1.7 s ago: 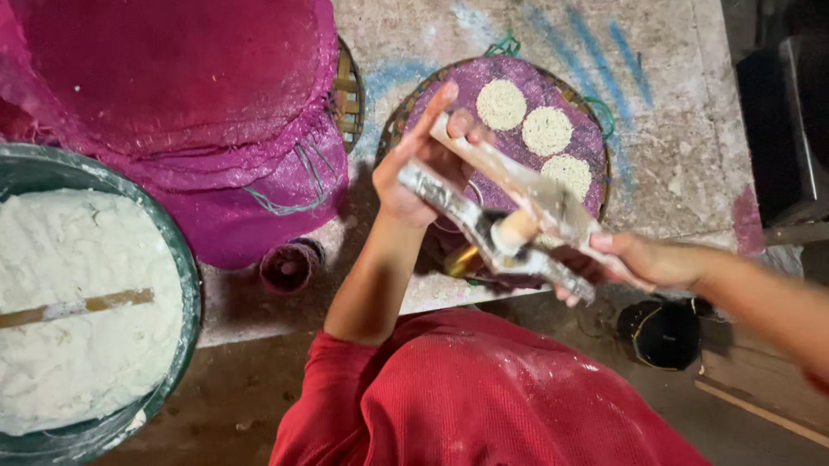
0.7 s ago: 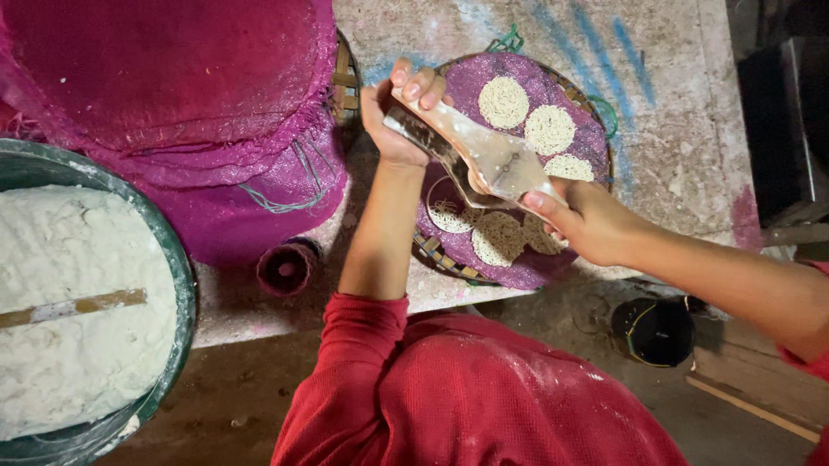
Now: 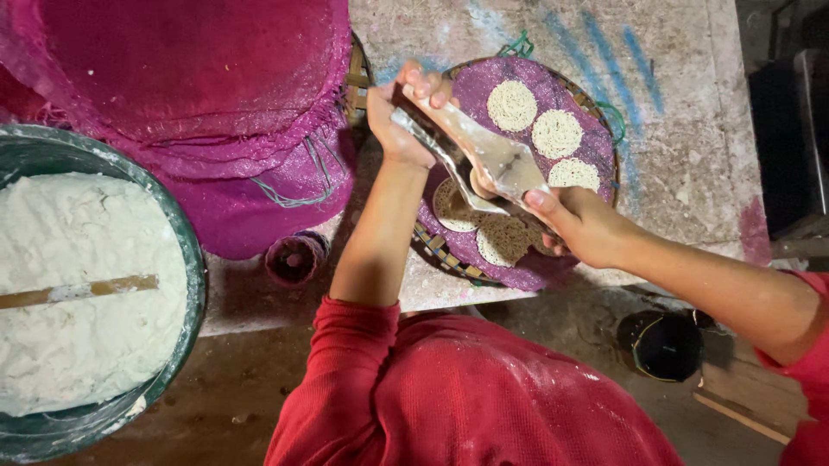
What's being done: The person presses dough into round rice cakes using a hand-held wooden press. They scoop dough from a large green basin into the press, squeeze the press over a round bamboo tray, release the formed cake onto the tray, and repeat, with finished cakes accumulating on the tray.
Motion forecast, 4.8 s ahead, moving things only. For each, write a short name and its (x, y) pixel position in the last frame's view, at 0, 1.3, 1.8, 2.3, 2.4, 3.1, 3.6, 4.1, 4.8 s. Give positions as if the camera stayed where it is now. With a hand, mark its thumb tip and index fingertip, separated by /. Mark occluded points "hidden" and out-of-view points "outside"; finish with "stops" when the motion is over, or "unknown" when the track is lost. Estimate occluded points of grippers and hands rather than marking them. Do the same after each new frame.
wooden dough press with brass barrel: (492, 175) (729, 238) (579, 192) (543, 178) (554, 173) (555, 162) (559, 144) (605, 137) (713, 223)
white ring mold: (459, 205) (515, 188) stops
left hand: (393, 82)/(412, 82) (521, 221)/(534, 145) (468, 79)/(517, 100) (431, 91)/(462, 119) (451, 86)/(475, 114) (448, 77)/(476, 102) (464, 57)/(500, 73) (507, 165)/(505, 143) (551, 189)/(548, 182)
right hand: (536, 191)/(543, 226) (749, 305)/(689, 270) (629, 204)/(607, 245) (588, 186)/(598, 223) (601, 179)/(607, 202) (597, 174)/(603, 200) (605, 164)/(602, 171) (642, 170)/(621, 192) (720, 273)/(662, 266)

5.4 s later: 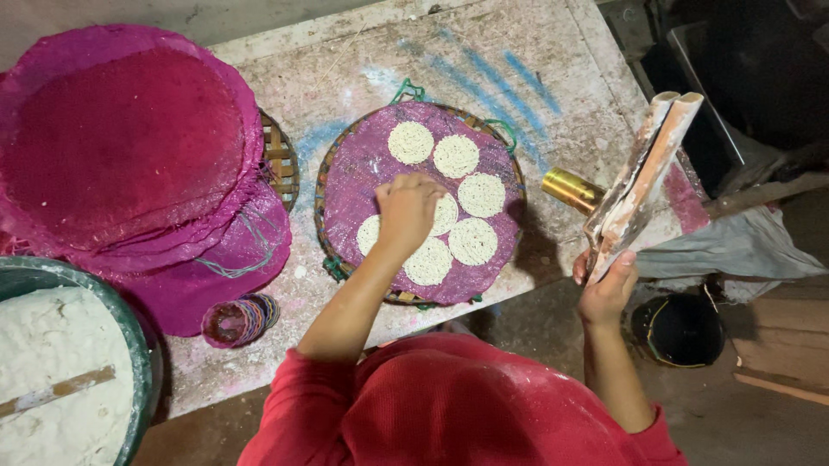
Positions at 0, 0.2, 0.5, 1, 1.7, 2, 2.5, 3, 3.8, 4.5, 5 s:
wooden dough press with brass barrel: (624, 207) (630, 211) (632, 210) (445, 236) outside outside outside outside outside outside outside
white ring mold: (438, 212) (435, 212) (434, 210) (347, 166) stops
flat bamboo spatula: (54, 391) (54, 391) (54, 391) (54, 391) (54, 391) (54, 391) (1, 360) outside outside outside outside
left hand: (441, 202)/(442, 191) (443, 236)/(433, 178) (445, 237)/(428, 174) (417, 279)/(409, 213) outside/(142, 448) outside outside outside outside outside outside
right hand: (635, 254)/(587, 256) (641, 256)/(594, 252) (639, 258)/(593, 254) (498, 293)/(510, 273) outside/(178, 456) outside (38, 351)/(25, 337) outside outside outside outside

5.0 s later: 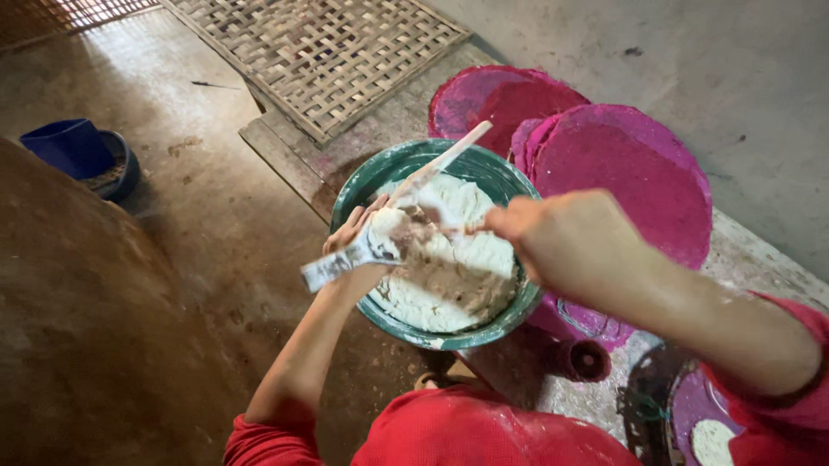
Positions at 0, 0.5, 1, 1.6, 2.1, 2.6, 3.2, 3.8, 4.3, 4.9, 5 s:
wooden dough press with brass barrel: (382, 233) (389, 238) (397, 246) (388, 228) (393, 197) (378, 215) (399, 196) (358, 218) (684, 448) outside outside
flat bamboo spatula: (453, 230) (424, 247) (421, 255) (452, 240) (446, 208) (484, 154) (453, 185) (421, 256) stops
left hand: (404, 244)/(402, 204) (408, 247)/(407, 218) (427, 261)/(422, 216) (407, 235)/(402, 205) (413, 207)/(398, 175) (389, 245)/(390, 213) (425, 227)/(420, 198) (389, 252)/(393, 237) outside/(666, 428) outside outside
right hand: (511, 241)/(498, 235) (466, 254)/(455, 246) (444, 267)/(438, 258) (488, 251)/(470, 239) (475, 240)/(463, 213) (533, 183)/(517, 158) (482, 218)/(476, 194) (479, 242)/(468, 212) outside/(819, 419) outside outside

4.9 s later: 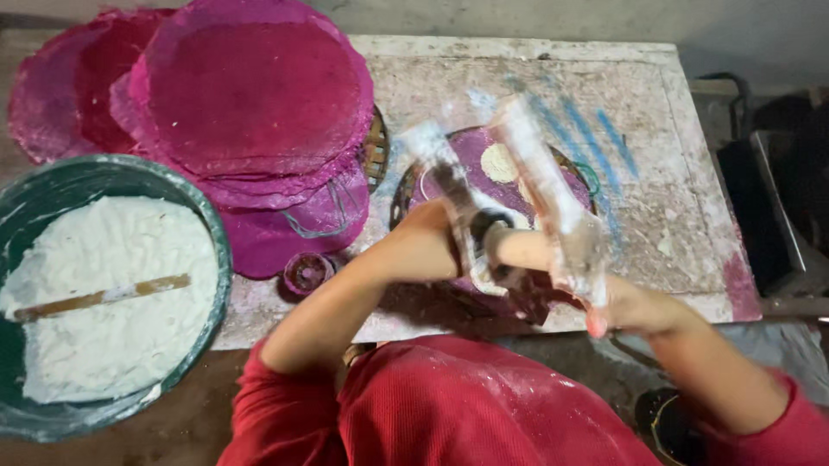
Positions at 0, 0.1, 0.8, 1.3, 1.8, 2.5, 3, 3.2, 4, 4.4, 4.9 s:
wooden dough press with brass barrel: (512, 246) (531, 238) (645, 237) (636, 236) (529, 216) (497, 181) (489, 162) (499, 174) (505, 177) (624, 199) (647, 229)
white ring mold: (438, 185) (438, 185) (438, 185) (477, 212) (476, 207) (476, 207) (476, 207) (476, 207) (476, 207) (478, 211) (449, 245)
left hand: (485, 270)/(495, 238) (486, 242)/(496, 205) (459, 265)/(425, 203) (486, 245)/(460, 177) (448, 136)/(480, 108) (417, 118)/(429, 115) (417, 89)/(428, 94) (425, 109)/(439, 110) (443, 127)/(458, 116) (475, 241)/(477, 178) (448, 274)/(439, 210)
right hand: (594, 327)/(524, 254) (602, 332)/(542, 251) (638, 312)/(618, 254) (620, 308)/(614, 254) (594, 236)/(557, 270) (535, 186)/(541, 232) (520, 180)/(517, 208) (530, 183)/(539, 227) (547, 208)/(528, 214) (645, 253)/(600, 235) (670, 283)/(622, 254)

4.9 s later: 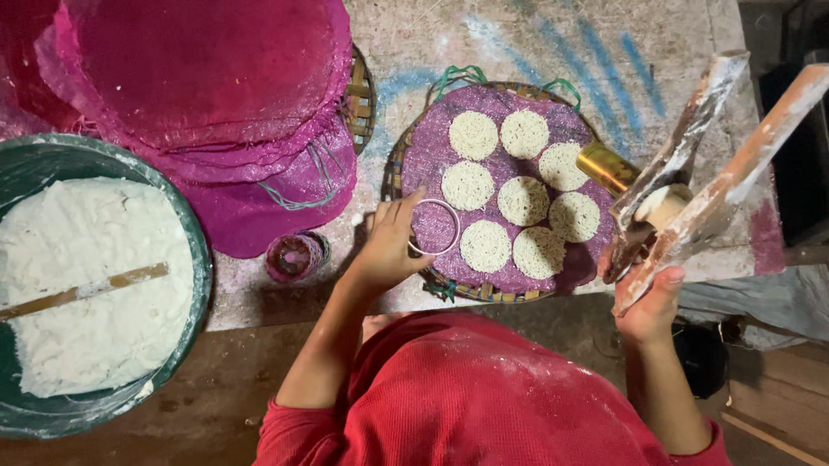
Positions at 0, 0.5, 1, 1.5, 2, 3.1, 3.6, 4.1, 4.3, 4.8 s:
wooden dough press with brass barrel: (663, 210) (517, 212) (433, 209) (445, 192) (458, 198) (505, 154) (592, 194) (711, 177) (720, 190) (458, 337)
white ring mold: (433, 227) (435, 229) (435, 229) (435, 229) (435, 229) (435, 229) (442, 226) (398, 241) (389, 287) (387, 283)
left hand: (432, 260)/(420, 188) (389, 193)/(412, 141) (302, 152)/(338, 166) (328, 138)/(356, 157) (342, 146)/(369, 161) (428, 212)/(412, 168) (448, 260)/(426, 186) (410, 280)/(366, 209) (408, 311)/(368, 250) (453, 315)/(467, 280)
right hand: (685, 279)/(631, 235) (571, 258)/(531, 260) (481, 211)/(497, 240) (486, 198)/(503, 205) (497, 201)/(517, 226) (551, 185)/(542, 207) (620, 248)/(570, 244) (713, 233)/(664, 229) (723, 234)/(681, 231) (532, 371)/(541, 320)

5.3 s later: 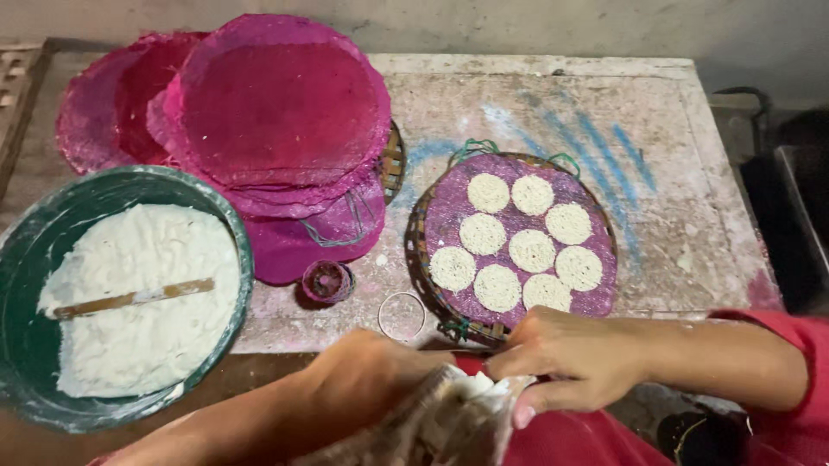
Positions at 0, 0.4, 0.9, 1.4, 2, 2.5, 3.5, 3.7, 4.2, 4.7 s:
wooden dough press with brass barrel: (453, 414) (397, 307) (381, 234) (303, 247) (285, 276) (265, 257) outside outside outside outside
flat bamboo spatula: (135, 298) (135, 298) (135, 298) (135, 298) (135, 298) (135, 298) (108, 280) (102, 266) (96, 303) (89, 292)
round white rice cake: (452, 268) (452, 268) (452, 268) (450, 267) (449, 283) (429, 253) outside outside hidden hidden
left hand: (427, 401)/(450, 375) (338, 346)/(378, 310) (414, 248)/(388, 211) (344, 255)/(318, 232) (327, 283)/(307, 264) (301, 254)/(255, 227) outside outside outside outside
right hand: (530, 428)/(538, 397) (524, 223)/(518, 229) (469, 250)/(480, 209) (460, 266)/(452, 257) (445, 297)/(446, 260) (435, 262)/(422, 242) (119, 279)/(123, 265) (101, 264)/(106, 253) (94, 311)/(75, 294) (122, 288)/(102, 274)

